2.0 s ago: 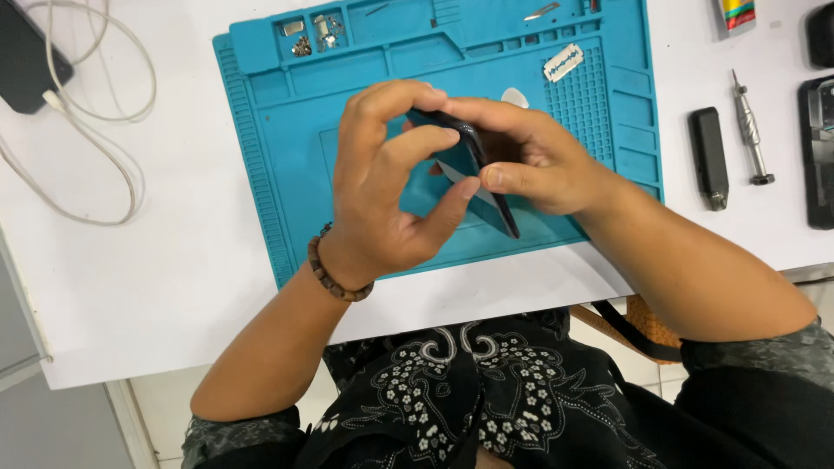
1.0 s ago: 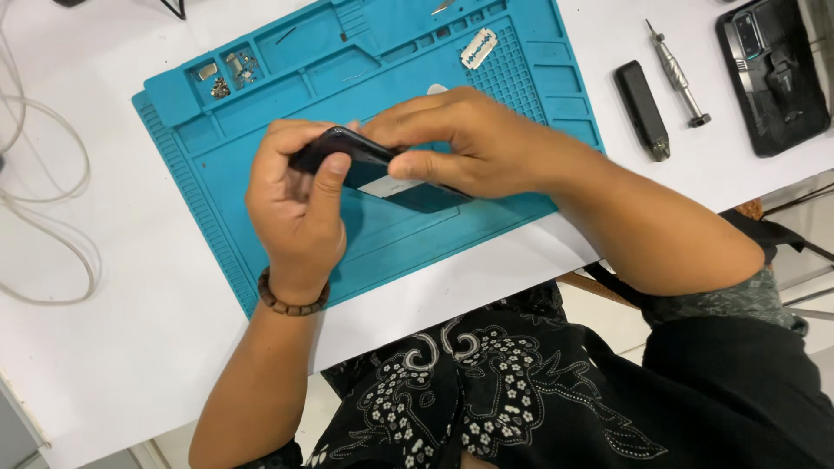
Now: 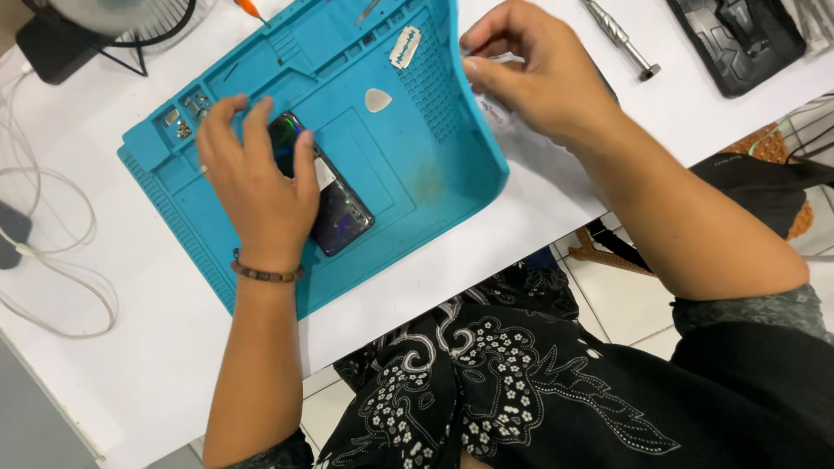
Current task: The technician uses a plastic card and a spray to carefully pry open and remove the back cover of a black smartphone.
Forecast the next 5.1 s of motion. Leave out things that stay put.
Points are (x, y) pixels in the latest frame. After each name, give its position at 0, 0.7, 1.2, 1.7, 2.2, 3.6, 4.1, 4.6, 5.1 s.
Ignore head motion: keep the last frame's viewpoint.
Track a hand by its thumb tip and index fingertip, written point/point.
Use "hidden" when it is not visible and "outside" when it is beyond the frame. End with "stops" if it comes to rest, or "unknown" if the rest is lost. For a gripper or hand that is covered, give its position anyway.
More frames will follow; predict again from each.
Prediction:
black smartphone: (321, 185) (311, 180) (311, 180) (329, 173) (324, 189) (320, 180) (320, 180) (328, 184) (336, 191)
white plastic disassembly card: (494, 112) (510, 154) (523, 189) (337, 106) (358, 122) (359, 120) (354, 118) (359, 123) (359, 125)
blue silicone repair mat: (326, 138) (317, 144) (304, 156) stops
left hand: (304, 135)/(271, 112) (454, 187)/(458, 168) (343, 154)/(302, 120) (318, 176)/(256, 137) (315, 185)/(242, 149) (268, 167)/(222, 147) (277, 167)/(203, 131) (283, 166)/(234, 143) (293, 171)/(248, 149)
right hand: (462, 76)/(471, 55) (483, 233)/(489, 166) (538, 183)/(535, 178) (326, 130)/(318, 91) (333, 145)/(331, 135) (325, 161)/(342, 175) (316, 160)/(331, 163) (322, 162)/(340, 164) (329, 171)/(342, 172)

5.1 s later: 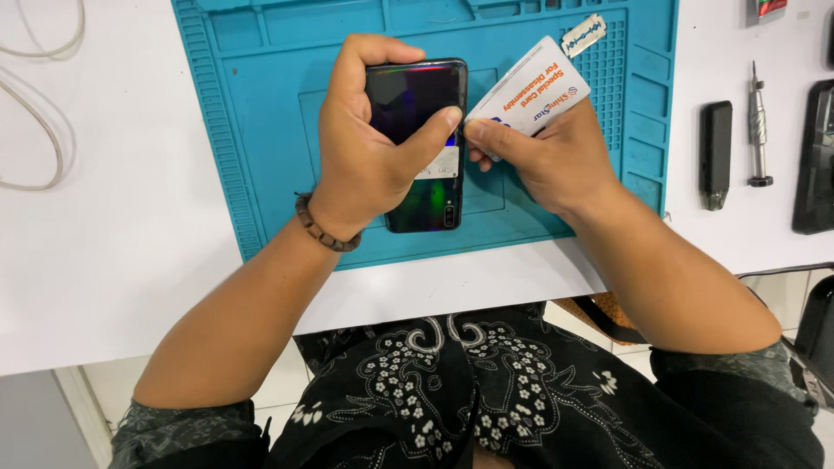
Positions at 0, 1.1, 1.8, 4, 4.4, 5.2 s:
black smartphone: (420, 145) (412, 150) (408, 161) (422, 148) (429, 147) (445, 166)
white plastic disassembly card: (526, 96) (525, 97) (535, 118) (509, 59) (512, 59) (490, 79)
green spray can: hidden hidden hidden (711, 164) (635, 164) outside
left hand: (454, 120)/(415, 70) (449, 115)/(414, 73) (439, 103)/(424, 81) (427, 69)/(410, 56) (438, 71)/(416, 54) (421, 87)/(403, 73)
right hand: (468, 131)/(475, 137) (469, 121)/(480, 129) (479, 130)/(477, 141) (722, 176)/(739, 37) (568, 174)/(558, 98) outside

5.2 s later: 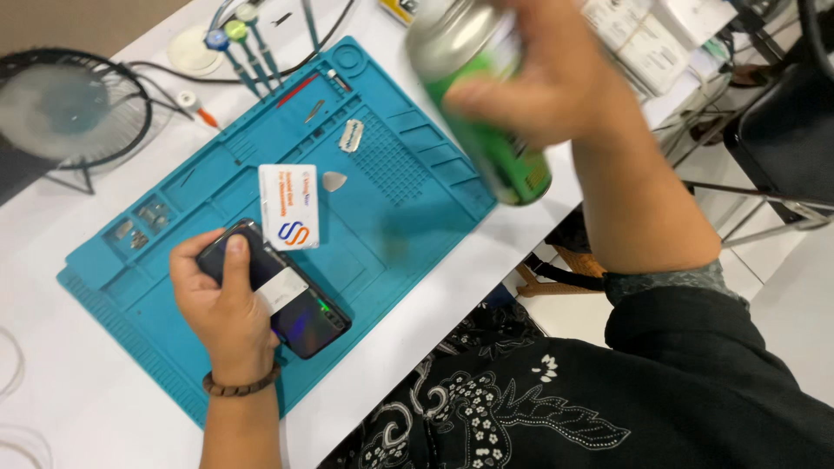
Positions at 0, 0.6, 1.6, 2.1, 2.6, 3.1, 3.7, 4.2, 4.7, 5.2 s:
black smartphone: (275, 289) (268, 283) (260, 278) (261, 277) (268, 275) (234, 280) (255, 273) (257, 275) (258, 281) (260, 281)
white plastic disassembly card: (289, 207) (285, 200) (284, 192) (287, 194) (289, 192) (283, 180) (298, 186) (292, 172) (282, 178) (284, 174)
green spray can: (480, 102) (390, 220) hidden hidden hidden hidden hidden hidden hidden hidden
left hand: (235, 246)/(220, 244) (230, 242)/(215, 239) (217, 230)/(201, 228) (230, 230)/(214, 227) (230, 231)/(215, 231) (203, 239)/(192, 232) (230, 230)/(217, 227) (234, 234)/(224, 228) (236, 235)/(228, 231) (241, 234)/(231, 228)
right hand: (455, 99)/(443, 28) (345, 260)/(288, 214) unknown

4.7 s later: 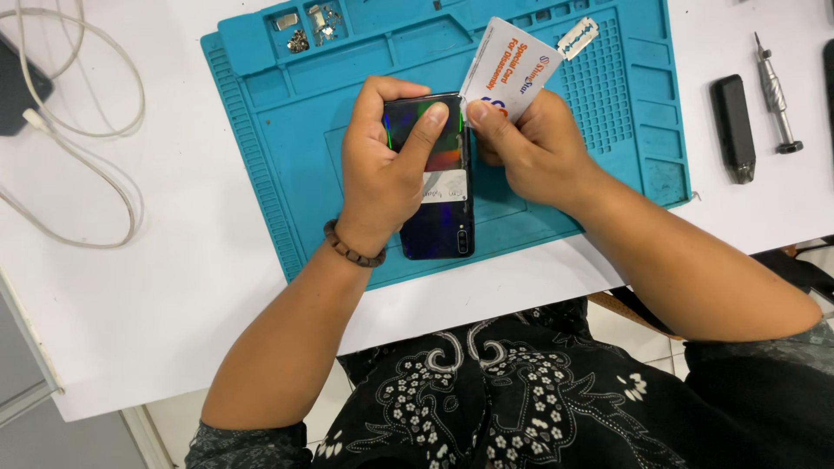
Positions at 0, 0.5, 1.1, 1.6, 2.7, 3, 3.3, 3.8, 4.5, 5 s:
black smartphone: (430, 176) (432, 177) (439, 179) (434, 181) (435, 186) (450, 194) (428, 180) (422, 170) (426, 172) (433, 179)
white plastic disassembly card: (509, 74) (511, 72) (507, 73) (501, 73) (493, 78) (499, 65) (547, 61) (523, 84) (521, 83) (510, 76)
left hand: (440, 116)/(425, 106) (446, 118)/(429, 105) (451, 117)/(434, 110) (451, 119)/(433, 121) (455, 124)/(431, 130) (479, 142)/(453, 144) (441, 122)/(422, 122) (428, 109)/(410, 118) (436, 114)/(414, 117) (448, 124)/(424, 124)
right hand: (477, 114)/(478, 136) (480, 113)/(482, 132) (482, 105)/(492, 139) (485, 115)/(498, 142) (481, 107)/(501, 134) (488, 87)/(494, 119) (506, 97)/(500, 135) (476, 123)/(467, 144) (472, 118)/(476, 151) (486, 100)/(478, 134)

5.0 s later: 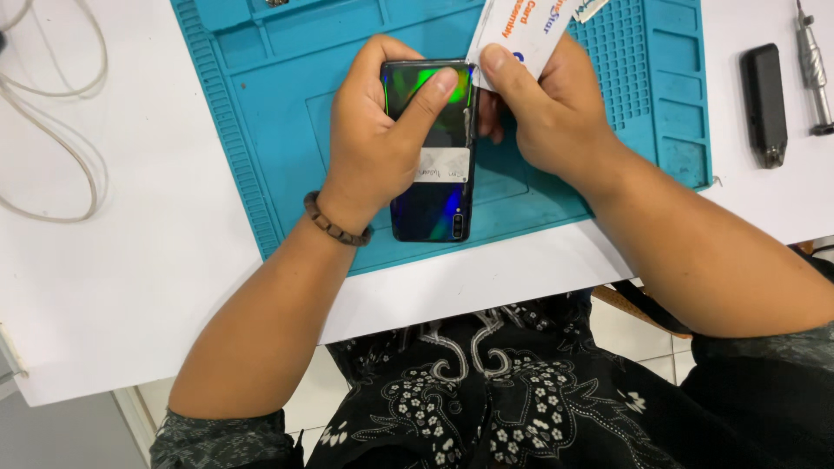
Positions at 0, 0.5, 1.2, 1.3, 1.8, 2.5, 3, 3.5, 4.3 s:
black smartphone: (430, 151) (427, 167) (428, 167) (426, 168) (428, 165) (429, 170) (428, 170) (430, 169) (435, 170)
white plastic disassembly card: (519, 31) (483, 13) (488, 26) (483, 27) (472, 21) (473, 21) (478, 19) (477, 19) (465, 23)
left hand: (446, 86)/(421, 88) (455, 97)/(427, 101) (454, 101)/(434, 100) (454, 102)/(433, 100) (457, 99)/(432, 98) (454, 102)/(431, 104) stops
right hand: (490, 59)/(481, 101) (464, 62)/(473, 59) (466, 63)/(471, 85) (463, 58)/(472, 85) (458, 55)/(473, 76) (455, 58)/(466, 79) (454, 58)/(466, 77) (457, 61)/(470, 75) (457, 65)/(459, 69)

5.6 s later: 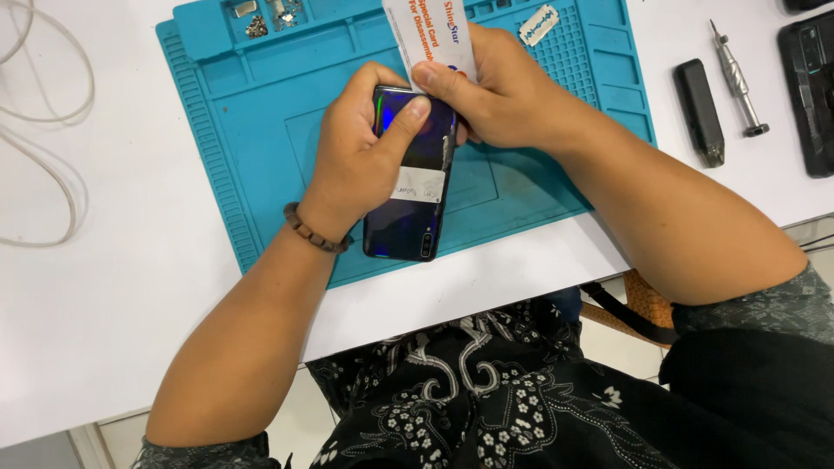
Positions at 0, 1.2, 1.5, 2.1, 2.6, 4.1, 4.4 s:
white plastic disassembly card: (431, 36) (428, 39) (416, 35) (415, 38) (422, 37) (464, 33) (461, 37)
left hand: (426, 108)/(410, 112) (425, 114)/(409, 117) (424, 113)/(412, 110) (424, 114)/(408, 115) (429, 114)/(413, 116) (439, 124)/(409, 145) (440, 124)/(409, 144)
right hand: (417, 76)/(424, 86) (420, 84)/(413, 93) (415, 76)/(414, 90) (409, 75)/(409, 82) (411, 70)/(422, 84) (437, 78)/(460, 94) (430, 72)/(458, 96)

